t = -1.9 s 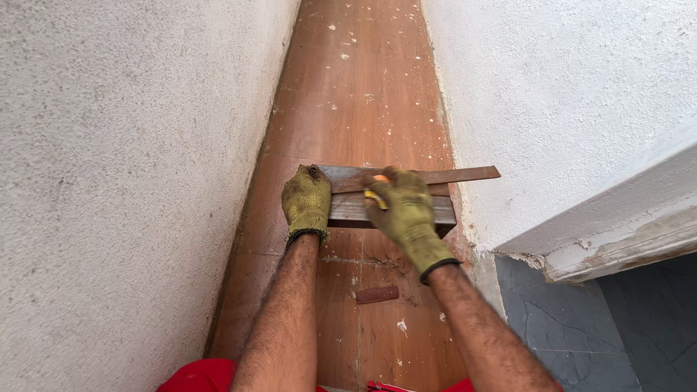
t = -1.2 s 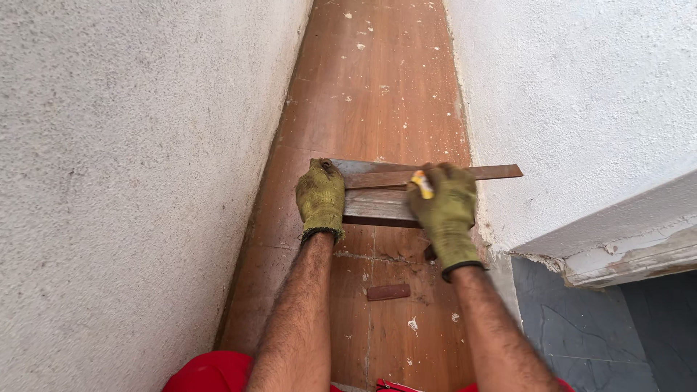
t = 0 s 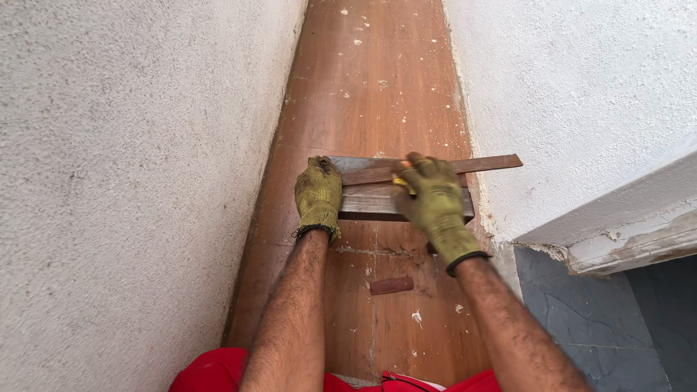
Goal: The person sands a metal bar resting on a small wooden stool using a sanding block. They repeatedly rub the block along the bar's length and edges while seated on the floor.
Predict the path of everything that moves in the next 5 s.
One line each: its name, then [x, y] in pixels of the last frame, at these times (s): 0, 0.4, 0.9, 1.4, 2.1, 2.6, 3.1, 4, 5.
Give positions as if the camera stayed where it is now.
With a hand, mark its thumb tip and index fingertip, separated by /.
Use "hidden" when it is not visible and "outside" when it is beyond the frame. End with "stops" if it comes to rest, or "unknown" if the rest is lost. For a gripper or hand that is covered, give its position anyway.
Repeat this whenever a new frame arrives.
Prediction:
yellow and orange sanding block: [402, 176] [375, 185] [399, 188] [402, 185] [493, 168] [460, 168] [406, 173] [431, 170] [443, 177]
right hand: [403, 197]/[397, 170] [377, 200]/[370, 179] [397, 207]/[391, 186] [404, 203]/[396, 181] [492, 174]/[492, 155] [447, 179]/[451, 154] [406, 180]/[407, 158] [429, 176]/[421, 161] [437, 185]/[435, 168]

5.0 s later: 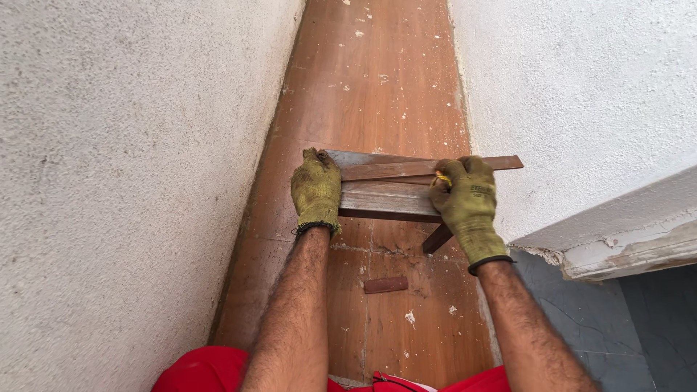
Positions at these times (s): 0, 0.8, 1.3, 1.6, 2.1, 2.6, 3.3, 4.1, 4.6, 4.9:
yellow and orange sanding block: [442, 177] [438, 180] [451, 183] [382, 187] [404, 187] [435, 182] [374, 180] [436, 175] [439, 170] [386, 185]
left hand: [322, 154]/[316, 161] [321, 153]/[316, 160] [321, 152]/[316, 160] [323, 154]/[318, 162] [324, 154]/[318, 160] [322, 153]/[318, 159] [322, 165]/[324, 155] [320, 170]/[316, 157] [320, 154]/[323, 159] [317, 150]/[319, 159]
right hand: [436, 186]/[435, 168] [430, 182]/[432, 167] [429, 190]/[435, 173] [378, 196]/[375, 181] [406, 193]/[401, 178] [426, 183]/[427, 171] [366, 190]/[366, 174] [417, 175]/[419, 166] [428, 175]/[432, 162] [381, 191]/[376, 173]

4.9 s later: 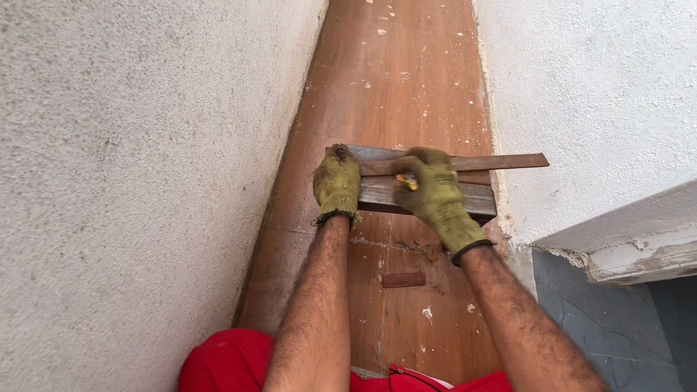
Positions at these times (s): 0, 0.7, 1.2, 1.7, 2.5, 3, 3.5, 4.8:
yellow and orange sanding block: [407, 181] [434, 181] [440, 178] [449, 168] [441, 183] [437, 176] [451, 171] [442, 176]
left hand: [340, 146]/[341, 155] [342, 149]/[339, 160] [344, 148]/[340, 157] [340, 147]/[338, 156] [340, 149]/[335, 156] [340, 147]/[337, 155] [341, 145]/[339, 154] [367, 146]/[336, 151]
right hand: [403, 188]/[398, 169] [426, 185]/[426, 174] [437, 181]/[433, 165] [441, 167]/[443, 160] [443, 185]/[440, 168] [433, 184]/[430, 168] [433, 179]/[435, 166] [433, 186]/[429, 169]

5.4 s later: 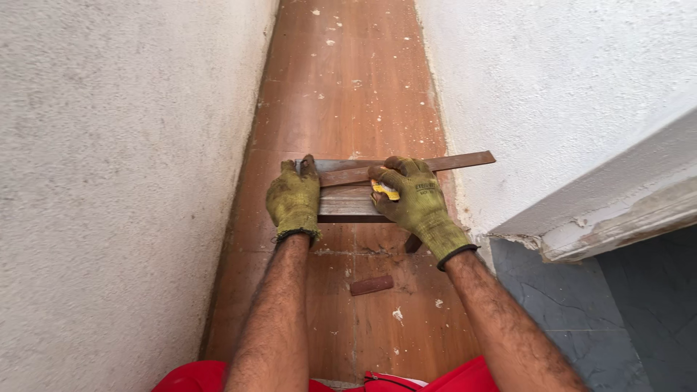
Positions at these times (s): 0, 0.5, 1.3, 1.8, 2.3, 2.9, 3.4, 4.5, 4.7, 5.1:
yellow and orange sanding block: [384, 189] [409, 183] [475, 163] [473, 163] [470, 163] [370, 182] [362, 185] [393, 183] [425, 173] [443, 171]
left hand: [309, 156]/[292, 167] [320, 158]/[289, 167] [308, 159]/[296, 173] [308, 159]/[296, 174] [308, 157]/[295, 171] [308, 157]/[295, 169] [307, 159]/[296, 171] [310, 157]/[295, 169] [328, 160]/[290, 169] [315, 159]/[290, 162]
right hand: [378, 193]/[376, 169] [404, 194]/[399, 175] [463, 168]/[465, 156] [463, 184]/[463, 150] [465, 173]/[456, 152] [366, 189]/[367, 171] [354, 192]/[357, 177] [391, 192]/[390, 172] [414, 179]/[416, 168] [416, 175]/[419, 167]

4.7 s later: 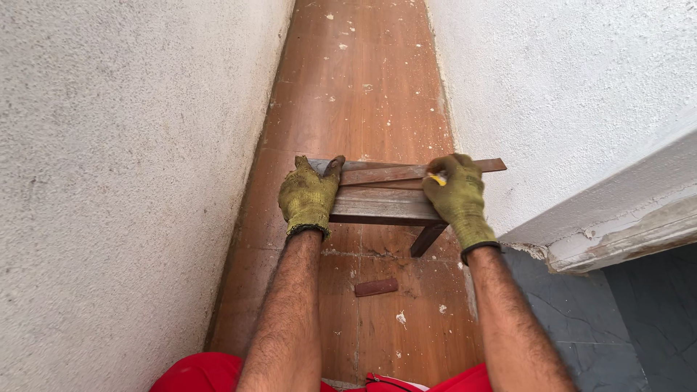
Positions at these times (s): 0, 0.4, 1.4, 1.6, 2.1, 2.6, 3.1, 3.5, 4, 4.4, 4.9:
long flat rusty brown bar: [403, 172] [405, 172] [399, 173] [402, 172] [404, 173] [404, 174] [403, 173] [401, 172] [400, 172] [402, 173] [389, 175]
yellow and orange sanding block: [437, 177] [455, 176] [439, 182] [407, 182] [408, 182] [399, 185] [410, 178] [464, 176] [459, 174] [363, 187] [419, 178]
left hand: [341, 161]/[302, 168] [328, 159]/[303, 161] [320, 163]/[302, 159] [325, 158]/[305, 156] [330, 157]/[310, 158] [321, 160]/[308, 158] [321, 159]/[311, 156] [319, 159]/[309, 158] [314, 158]/[307, 157] [312, 159]/[305, 153] [354, 161]/[346, 139]
right hand: [426, 183]/[429, 173] [428, 179]/[431, 172] [428, 184]/[431, 176] [398, 189]/[401, 179] [404, 187]/[405, 176] [395, 187]/[396, 180] [400, 176]/[403, 174] [443, 177]/[447, 171] [445, 176]/[450, 170] [359, 195]/[358, 183] [413, 183]/[418, 172]

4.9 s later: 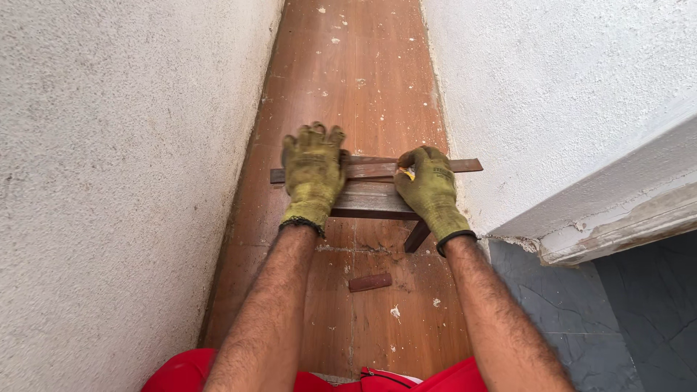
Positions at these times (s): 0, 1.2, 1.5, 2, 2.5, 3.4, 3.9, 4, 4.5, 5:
long flat rusty brown bar: [377, 170] [352, 174] stops
yellow and orange sanding block: [406, 173] [437, 187] [436, 175] [399, 174] [439, 183] [429, 183] [418, 182] [424, 182] [402, 185] [421, 185]
left hand: [341, 156]/[333, 134] [386, 181]/[355, 163] [384, 183]/[356, 164] [379, 181]/[365, 162] [382, 181]/[364, 168] [382, 180]/[362, 165] stops
right hand: [400, 178]/[405, 167] [428, 187]/[429, 174] [421, 181]/[422, 173] [393, 180]/[393, 162] [436, 186]/[437, 167] [426, 192]/[429, 170] [418, 188]/[421, 162] [414, 190]/[416, 166] [394, 197]/[394, 168] [413, 197]/[417, 167]

